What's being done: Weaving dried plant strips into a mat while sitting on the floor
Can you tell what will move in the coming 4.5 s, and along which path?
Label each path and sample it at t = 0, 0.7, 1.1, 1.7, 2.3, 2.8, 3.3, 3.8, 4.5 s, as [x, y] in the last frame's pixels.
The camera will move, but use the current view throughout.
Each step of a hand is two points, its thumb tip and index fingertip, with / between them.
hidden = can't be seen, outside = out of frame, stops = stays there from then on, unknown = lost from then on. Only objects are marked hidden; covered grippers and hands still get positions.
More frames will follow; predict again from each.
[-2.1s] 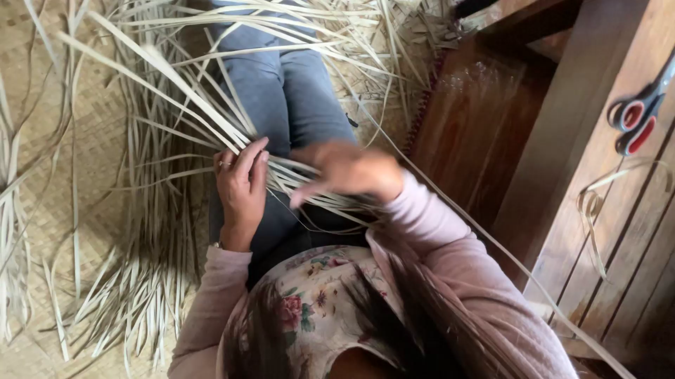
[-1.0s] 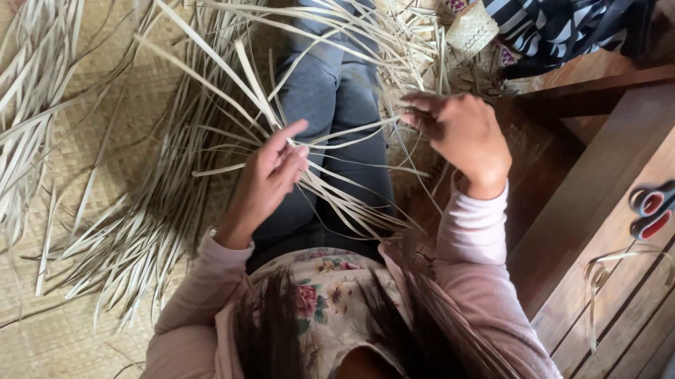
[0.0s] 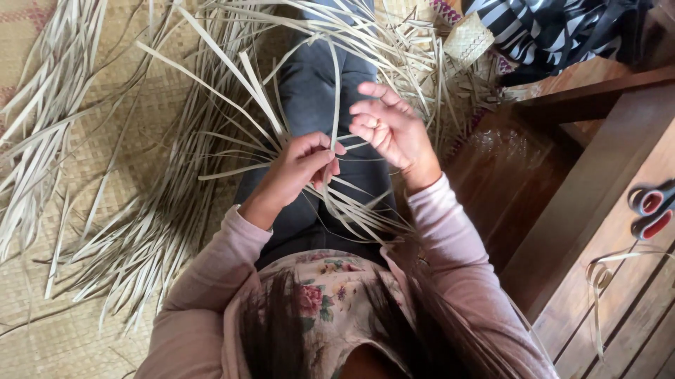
partly woven bundle of dried strips: [301, 166] [301, 166] [301, 166] [301, 166] [301, 166] [301, 166] [301, 166] [301, 166] [283, 158]
single pale dried strip: [335, 132] [334, 121] [368, 107] [365, 107] [317, 86] [361, 119] [352, 110] [203, 161] [275, 155]
left hand: [331, 153]/[336, 153] [342, 154]/[346, 154] [341, 143]/[343, 140] [296, 169]/[302, 160] [281, 148]/[284, 137] [323, 161]/[328, 165] [289, 175]/[296, 180] [268, 163]/[262, 156] [277, 162]/[269, 165]
right hand: [375, 107]/[363, 85] [342, 155]/[334, 141] [384, 80]/[385, 78] [443, 56]/[433, 58] [446, 52]/[433, 60] [427, 56]/[425, 56] [423, 42]/[420, 18] [459, 94]/[501, 68] [283, 151]/[272, 132]

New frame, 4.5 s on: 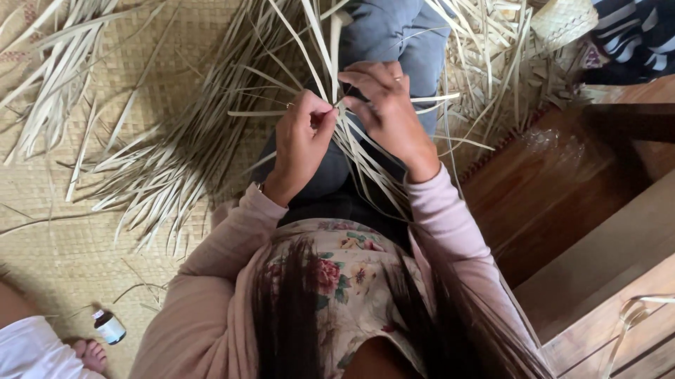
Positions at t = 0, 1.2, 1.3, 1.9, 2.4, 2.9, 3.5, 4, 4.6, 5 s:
partly woven bundle of dried strips: [337, 109] [344, 111] [344, 114] [348, 118] [352, 123] [347, 120] [350, 119] [353, 119] [347, 115] [346, 115]
left hand: [335, 114]/[326, 115] [336, 108]/[332, 111] [339, 109]/[331, 110] [343, 117]/[345, 119] [348, 120]/[348, 125] [341, 115]/[343, 118] [346, 118]/[342, 118] [351, 120]/[354, 118] [347, 113]/[348, 117] [346, 114]/[345, 116]
right hand: [345, 103]/[340, 78] [351, 126]/[350, 106] [339, 119]/[337, 106] [354, 125]/[350, 124] [356, 113]/[355, 112] [354, 129]/[356, 127] [365, 132]/[361, 131] [359, 112]/[359, 97] [362, 113]/[355, 116] [362, 120]/[351, 122]

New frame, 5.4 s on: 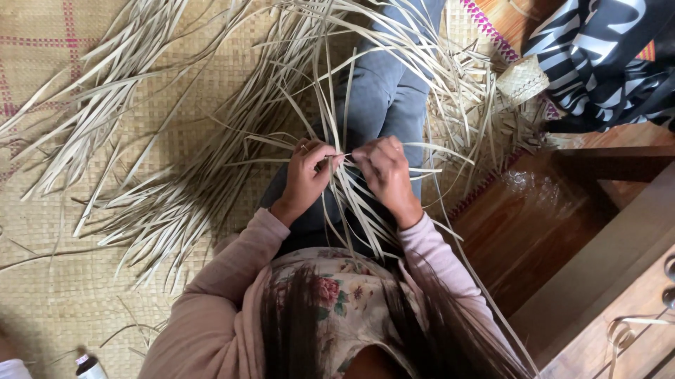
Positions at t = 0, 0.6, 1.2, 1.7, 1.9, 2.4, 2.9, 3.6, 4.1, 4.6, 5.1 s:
partly woven bundle of dried strips: [340, 161] [338, 164] [334, 169] [327, 160] [324, 161] [326, 160] [323, 159] [332, 154] [332, 142] [335, 142] [344, 132]
left hand: [345, 155]/[337, 157] [345, 156]/[342, 157] [337, 143]/[329, 155] [318, 154]/[314, 147] [312, 161]/[316, 160] [319, 169]/[324, 156] [318, 151]/[315, 154] [325, 152]/[325, 154] [319, 142]/[317, 145] [335, 146]/[329, 125] [328, 157]/[321, 158]
right hand: [354, 157]/[354, 156] [340, 170]/[344, 160] [330, 175]/[336, 160] [334, 160]/[343, 160] [334, 160]/[342, 159] [333, 160]/[341, 159] [333, 160]/[339, 160] [328, 181]/[332, 147] [346, 171]/[349, 142] [347, 170]/[351, 144] [354, 159]/[354, 154]

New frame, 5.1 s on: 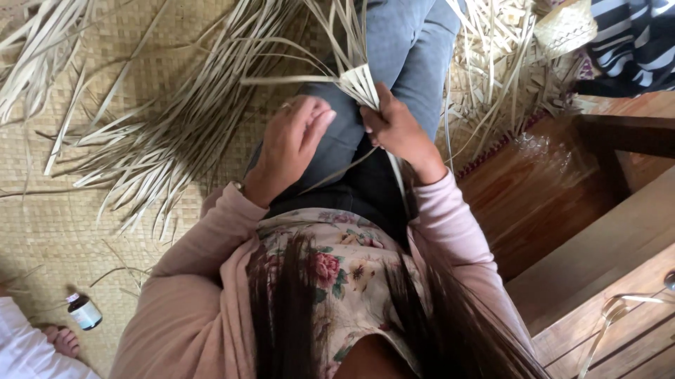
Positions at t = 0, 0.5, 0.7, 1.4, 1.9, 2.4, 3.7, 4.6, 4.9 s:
partly woven bundle of dried strips: [356, 77] [355, 71] [365, 60] [351, 142] [361, 131] [392, 112] stops
single pale dried strip: hidden hidden hidden hidden hidden [414, 23] [427, 20] [463, 90] [466, 93]
left hand: [336, 109]/[328, 109] outside/[368, 4] outside outside [338, 3]/outside outside outside [438, 125]/[430, 121] [425, 117]/[424, 116]
right hand: [364, 112]/[365, 105] [412, 101]/[401, 68] [489, 180]/[484, 104] [363, 219]/[397, 139] [468, 234]/[486, 180] [482, 102]/[482, 86] [411, 84]/[400, 76] [555, 50]/[527, 52] [576, 66]/[548, 54]

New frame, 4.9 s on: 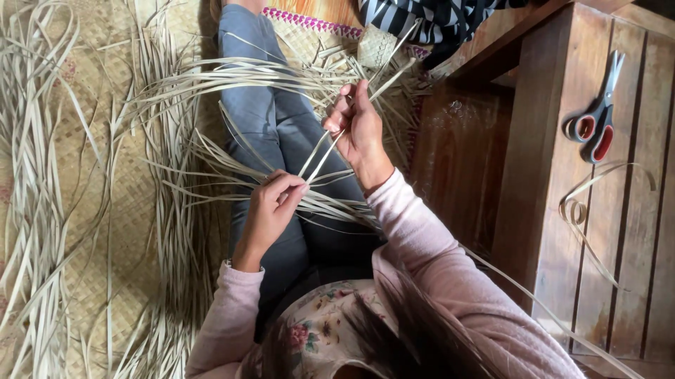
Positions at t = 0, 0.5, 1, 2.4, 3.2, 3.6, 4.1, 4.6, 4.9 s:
single pale dried strip: [320, 153] [312, 156] [280, 161] [308, 171] [260, 164] [264, 179] [309, 204] [264, 183] [284, 199]
left hand: [306, 189]/[306, 188] [287, 192]/[291, 188] [289, 174]/[276, 169] [281, 223]/[286, 224] [267, 169]/[264, 168] [266, 191]/[268, 193] [279, 270]/[281, 273] [271, 211]/[265, 210] [282, 219]/[280, 220]
right hand: [367, 80]/[345, 90] [361, 79]/[342, 89] [295, 162]/[283, 154] [333, 126]/[328, 126] [269, 170]/[262, 164] [269, 170]/[268, 172] [354, 101]/[345, 100] [294, 186]/[294, 190] [278, 195]/[269, 198]

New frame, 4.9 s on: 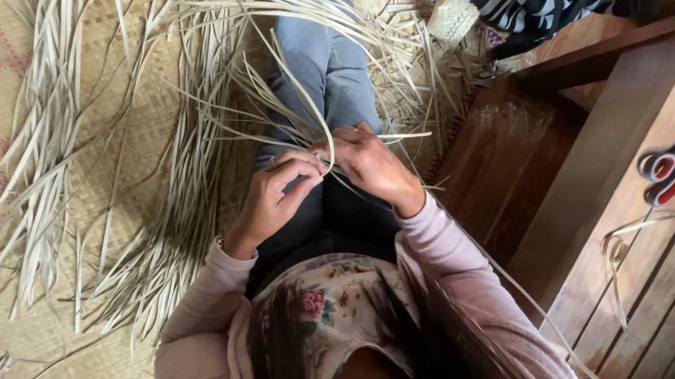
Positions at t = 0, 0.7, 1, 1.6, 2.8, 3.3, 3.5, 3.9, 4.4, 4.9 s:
partly woven bundle of dried strips: [329, 156] [329, 156] [329, 156] [309, 152] [315, 149] [314, 146] [312, 146] [315, 146] stops
single pale dried strip: [331, 156] [321, 140] [318, 146] [311, 152] [317, 149] [318, 144] hidden hidden hidden hidden
left hand: [323, 177]/[319, 177] [321, 148]/[316, 147] [317, 155]/[301, 153] [309, 167]/[297, 158] [311, 161]/[301, 161] [315, 153]/[310, 152] [314, 151]/[309, 150] [320, 153]/[315, 153] [318, 151]/[315, 149] [330, 152]/[320, 153]
right hand: [328, 150]/[316, 150] [324, 148]/[320, 138] [325, 150]/[326, 144] [319, 146]/[322, 141] [326, 142]/[329, 138] [325, 141]/[325, 137] [332, 146]/[323, 136] [317, 151]/[316, 141] [319, 160]/[315, 155] [323, 144]/[322, 142]

